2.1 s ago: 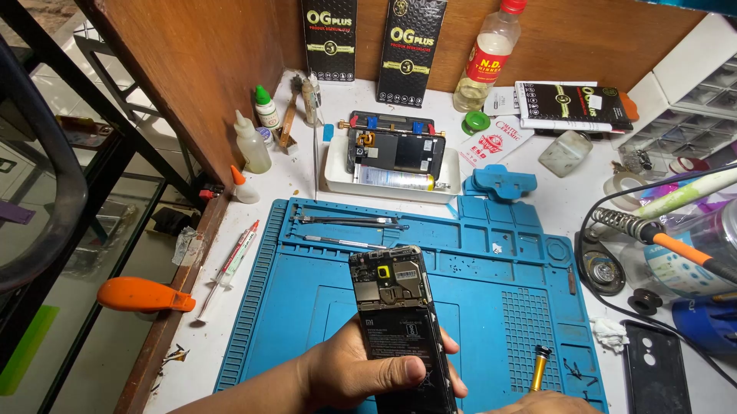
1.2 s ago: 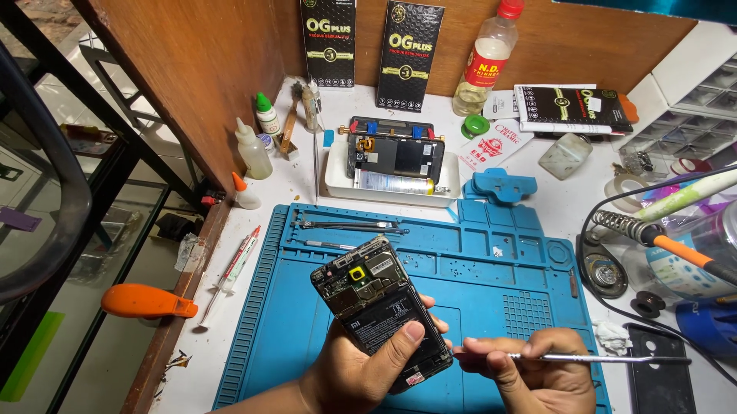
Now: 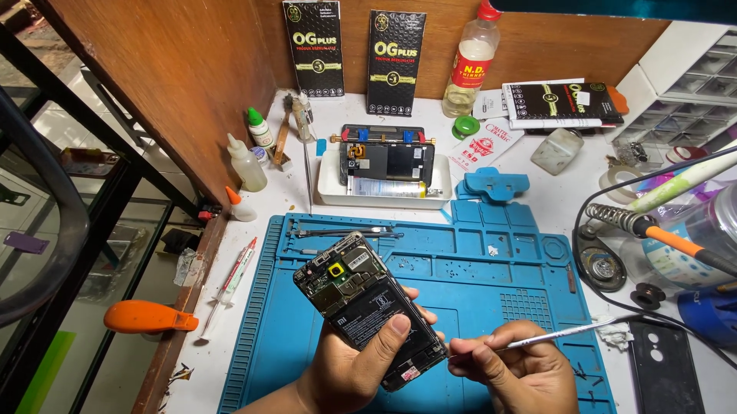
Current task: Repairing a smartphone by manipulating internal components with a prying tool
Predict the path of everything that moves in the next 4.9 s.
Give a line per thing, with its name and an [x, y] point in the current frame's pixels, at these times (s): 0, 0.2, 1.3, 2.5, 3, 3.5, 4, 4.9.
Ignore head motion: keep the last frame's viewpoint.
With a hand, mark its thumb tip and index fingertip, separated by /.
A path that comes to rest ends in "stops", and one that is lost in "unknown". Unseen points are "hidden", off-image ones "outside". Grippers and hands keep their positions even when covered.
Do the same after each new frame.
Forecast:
opened smartphone with exposed battery: [371, 313] [373, 314] [375, 314] [386, 304] [390, 318] stops
thin metal prying tool: [550, 336] [551, 337] [555, 332] [486, 280] [468, 300] stops
left hand: [405, 322]/[415, 297] [408, 323]/[418, 300] [408, 320]/[418, 299] [392, 301]/[417, 277] [407, 303]/[417, 299] [409, 303]/[414, 300] [418, 314]/[410, 307] [399, 302]/[411, 296]
right hand: [476, 347]/[489, 344] [476, 346]/[490, 343] [468, 344]/[486, 341] [470, 340]/[480, 277] outside/[410, 384] [405, 394]/[408, 382] [421, 387]/[416, 376] [412, 398]/[422, 387]

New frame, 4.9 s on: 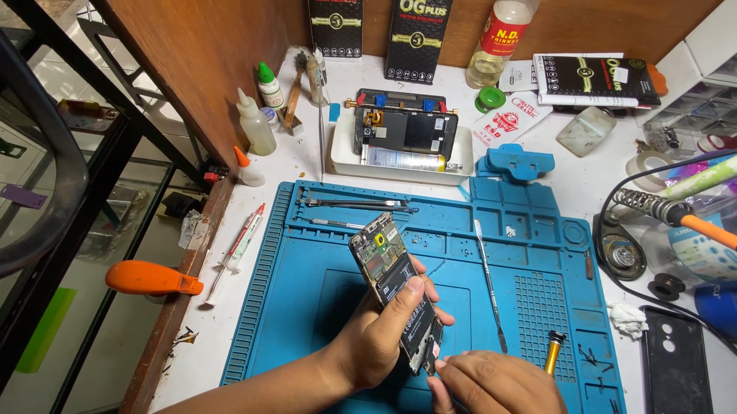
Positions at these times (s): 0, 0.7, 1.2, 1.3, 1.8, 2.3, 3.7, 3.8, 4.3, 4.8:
opened smartphone with exposed battery: [398, 294] [403, 304] [399, 292] [399, 305] [333, 250] [353, 269] [338, 259] [344, 261] [350, 265] [354, 267]
black phone speaker module: [427, 354] [420, 373] [419, 359] [418, 375] [364, 310] [378, 332] [369, 321] [373, 324] [378, 330] [380, 332]
tiny silver metal strip: hidden hidden hidden hidden hidden [500, 194] [565, 259] [577, 259] [585, 287] [571, 280]
left hand: [415, 281]/[426, 275] [415, 293]/[441, 283] [407, 288]/[442, 269] [407, 307]/[447, 282] [324, 234]/[375, 217] [349, 254]/[398, 240] [336, 246]/[385, 228] [341, 247]/[389, 233] [351, 252]/[398, 235] [354, 253]/[401, 239]
right hand: [423, 378]/[433, 368] [416, 393]/[427, 366] [474, 338]/[470, 313] [485, 310]/[475, 284] [457, 278]/[436, 270] [496, 208]/[493, 205] [591, 276]/[571, 259] [591, 272]/[578, 256] [585, 294]/[582, 287] [579, 291]/[579, 284]

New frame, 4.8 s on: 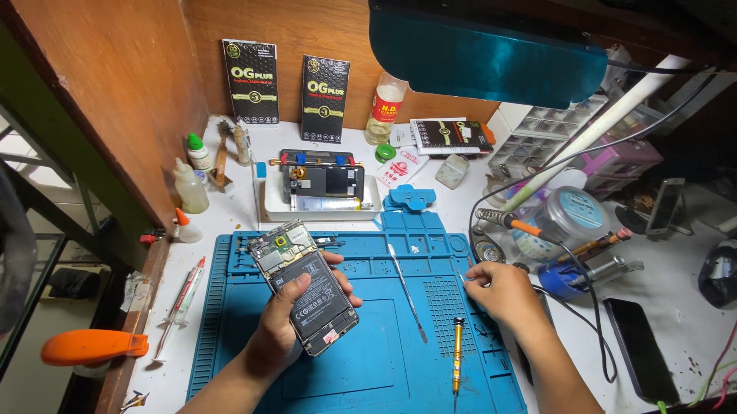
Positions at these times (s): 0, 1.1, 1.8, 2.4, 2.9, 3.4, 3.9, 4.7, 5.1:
opened smartphone with exposed battery: [304, 289] [325, 295] [327, 294] [330, 296] [332, 295] [326, 298] [322, 301] [322, 299] [327, 302]
black phone speaker module: [332, 335] [337, 344] [338, 337] [338, 340] [342, 341] [359, 345] [404, 306] [404, 294] [416, 286]
left hand: [304, 276]/[337, 262] [323, 277]/[353, 276] [321, 263]/[348, 277] [324, 263]/[359, 290] [330, 266]/[360, 287] [332, 277]/[350, 282] [330, 289]/[358, 278] [331, 297]/[359, 278] [339, 301]/[362, 281]
right hand: [467, 284]/[467, 279] [336, 370]/[339, 351] [339, 357]/[349, 346] [354, 357]/[360, 328] [361, 352]/[360, 331] [369, 359]/[373, 337] [404, 319]/[399, 316] [415, 305]/[412, 294] [423, 290]/[415, 287]

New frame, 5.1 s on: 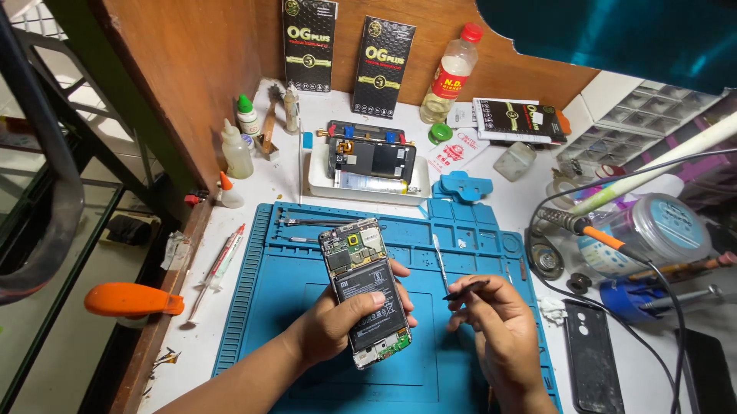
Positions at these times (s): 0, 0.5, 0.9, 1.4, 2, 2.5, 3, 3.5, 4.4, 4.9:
opened smartphone with exposed battery: [366, 294] [367, 291] [365, 292] [366, 292] [373, 294] [391, 311] [403, 321] [395, 318] stops
black phone speaker module: [465, 290] [506, 286] [549, 265] [531, 279] [516, 284] stops
left hand: [379, 297]/[405, 276] [380, 294]/[408, 273] [377, 296]/[406, 274] [376, 298]/[408, 274] [379, 301]/[414, 274] [401, 327]/[429, 291] [375, 327]/[433, 283] [355, 304]/[427, 283] [405, 325]/[428, 324] [401, 329]/[431, 289]
right hand: [471, 294]/[462, 290] [495, 294]/[487, 281] [550, 277]/[547, 254] [545, 286]/[540, 272] [434, 349]/[433, 332] [424, 354]/[406, 342] [438, 357]/[420, 357] [464, 359]/[457, 342] [442, 317]/[437, 310] [427, 317]/[422, 302]

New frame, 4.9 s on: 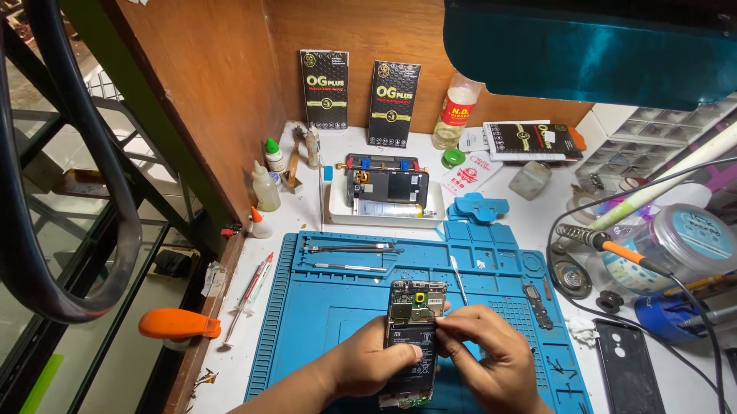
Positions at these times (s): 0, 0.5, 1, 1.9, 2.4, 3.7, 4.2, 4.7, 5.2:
left hand: [417, 350]/[446, 310] [417, 350]/[453, 314] [420, 351]/[452, 313] [416, 352]/[450, 318] [418, 351]/[452, 315] [417, 349]/[452, 325] [416, 336]/[440, 297] [411, 335]/[438, 294] [417, 339]/[444, 316]
right hand: [442, 338]/[436, 322] [451, 340]/[447, 328] [444, 338]/[440, 322] [442, 342]/[438, 322] [439, 340]/[437, 323] [438, 334]/[435, 318] [550, 302]/[540, 325] [539, 294]/[530, 322] [436, 333]/[437, 314]

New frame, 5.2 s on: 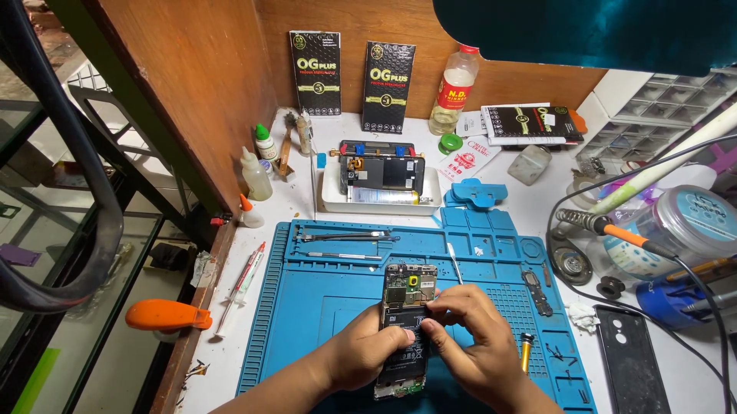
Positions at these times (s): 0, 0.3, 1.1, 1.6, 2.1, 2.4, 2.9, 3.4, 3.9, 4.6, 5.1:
left hand: [409, 333]/[438, 309] [410, 339]/[443, 312] [412, 345]/[443, 302] [410, 346]/[443, 321] [408, 346]/[438, 297] [412, 348]/[435, 328] [413, 350]/[441, 317] [412, 350]/[440, 318] [410, 349]/[442, 312] [413, 350]/[438, 328] [416, 348]/[439, 331]
right hand: [429, 326]/[430, 307] [430, 326]/[428, 307] [432, 333]/[425, 311] [428, 336]/[425, 311] [427, 337]/[423, 310] [429, 334]/[425, 314] [430, 327]/[429, 318] [430, 324]/[429, 319] [431, 320]/[431, 318] [426, 341]/[419, 324] [427, 342]/[420, 325]

